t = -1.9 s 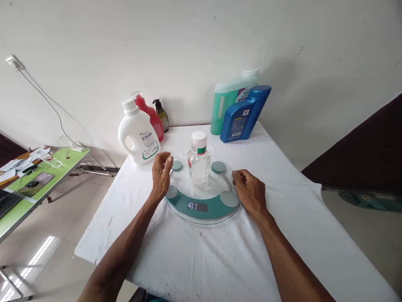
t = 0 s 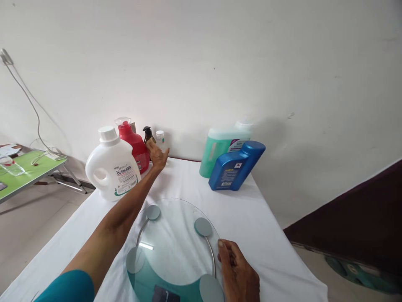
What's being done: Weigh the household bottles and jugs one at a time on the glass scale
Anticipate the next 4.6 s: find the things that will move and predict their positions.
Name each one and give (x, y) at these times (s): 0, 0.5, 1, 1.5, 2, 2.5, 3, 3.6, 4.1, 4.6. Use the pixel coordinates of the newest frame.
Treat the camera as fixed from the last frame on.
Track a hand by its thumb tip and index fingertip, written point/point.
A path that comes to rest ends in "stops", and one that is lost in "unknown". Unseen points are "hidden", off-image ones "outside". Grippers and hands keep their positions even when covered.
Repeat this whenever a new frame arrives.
translucent jug of green liquid: (222, 148) (223, 147) (209, 153) (168, 162) (173, 201) (176, 204) (181, 203) stops
left hand: (169, 149)/(157, 138) (227, 146)/(214, 149) (220, 144)/(207, 147) (165, 160)/(143, 168) (165, 216)/(140, 212) (165, 218)/(146, 215) (124, 196)/(134, 206) (133, 200)/(137, 210) (136, 204)/(137, 210) (136, 205)/(137, 211)
right hand: (221, 240)/(217, 249) (222, 242)/(215, 249) (223, 241)/(216, 251) (221, 241)/(218, 253) (218, 243)/(219, 257) (219, 242)/(220, 257) (216, 244)/(215, 253) stops

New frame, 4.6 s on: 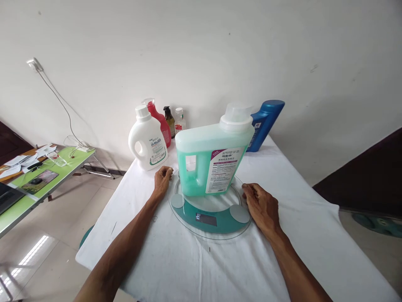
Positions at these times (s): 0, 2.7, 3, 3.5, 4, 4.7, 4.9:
translucent jug of green liquid: (211, 158) (185, 126) stops
blue plastic bottle: (263, 127) (263, 127) (263, 127) (258, 130) (250, 129) (209, 154) (206, 164)
left hand: (172, 168)/(172, 174) (185, 114)/(179, 122) (188, 117)/(174, 114) (266, 130)/(247, 123) (262, 129)/(245, 125) (212, 157)/(201, 146) (207, 170)/(197, 156)

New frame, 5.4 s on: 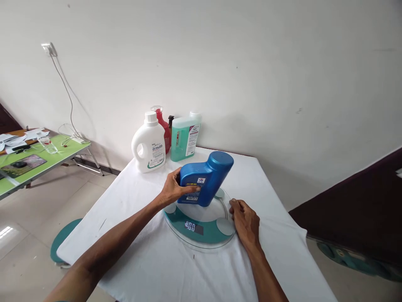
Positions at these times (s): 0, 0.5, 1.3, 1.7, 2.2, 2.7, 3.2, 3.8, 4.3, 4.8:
left hand: (201, 189)/(194, 173) (155, 164)/(161, 170) (160, 167)/(164, 175) (162, 168)/(164, 176) (162, 168)/(165, 176) (163, 169)/(165, 176) (164, 169)/(165, 177) (165, 171)/(165, 177) (165, 171)/(165, 177) (161, 170)/(160, 168)

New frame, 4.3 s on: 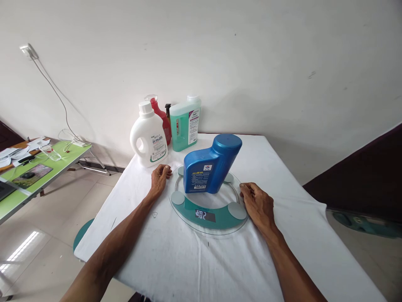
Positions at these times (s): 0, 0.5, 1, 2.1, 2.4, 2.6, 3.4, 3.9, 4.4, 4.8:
blue plastic bottle: (209, 168) (209, 168) (208, 168) (198, 131) (196, 133) (199, 132) (193, 128) stops
white detergent jug: (149, 138) (149, 138) (149, 138) (149, 138) (149, 138) (149, 138) (149, 139) (148, 138) (152, 129) (200, 155)
left hand: (169, 164)/(170, 170) (165, 164)/(163, 162) (212, 180)/(193, 157) (201, 135)/(189, 131) (199, 136)/(187, 133) (195, 141)/(183, 135) (140, 135)/(135, 140) (144, 129)/(141, 137) (139, 120)/(128, 139) (191, 145)/(173, 159)

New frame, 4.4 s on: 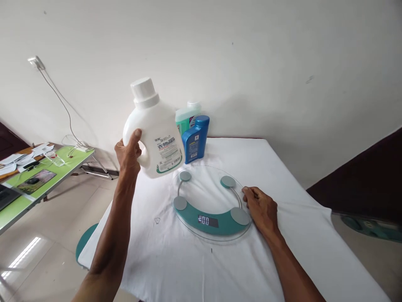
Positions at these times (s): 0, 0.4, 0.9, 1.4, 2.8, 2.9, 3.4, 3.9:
white detergent jug: (154, 136) (203, 161) (209, 161) stops
left hand: (141, 128)/(131, 146) (192, 152)/(175, 165) (203, 157)/(191, 166) (161, 158)/(167, 169) (173, 168)/(171, 179) stops

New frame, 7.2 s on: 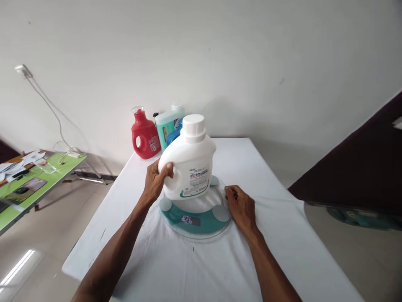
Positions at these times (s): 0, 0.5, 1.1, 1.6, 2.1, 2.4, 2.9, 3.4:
white detergent jug: (188, 164) (197, 148) (235, 119) (227, 123) stops
red detergent jug: (145, 136) (145, 136) (145, 136) (145, 136) (145, 136) (145, 136) (146, 135) (123, 144)
left hand: (172, 160)/(170, 176) (193, 138)/(178, 151) (227, 103)/(215, 120) (212, 109)/(213, 122) (209, 151)/(203, 147) (146, 146)/(137, 147) (145, 131)/(140, 140) (114, 137)/(108, 153)

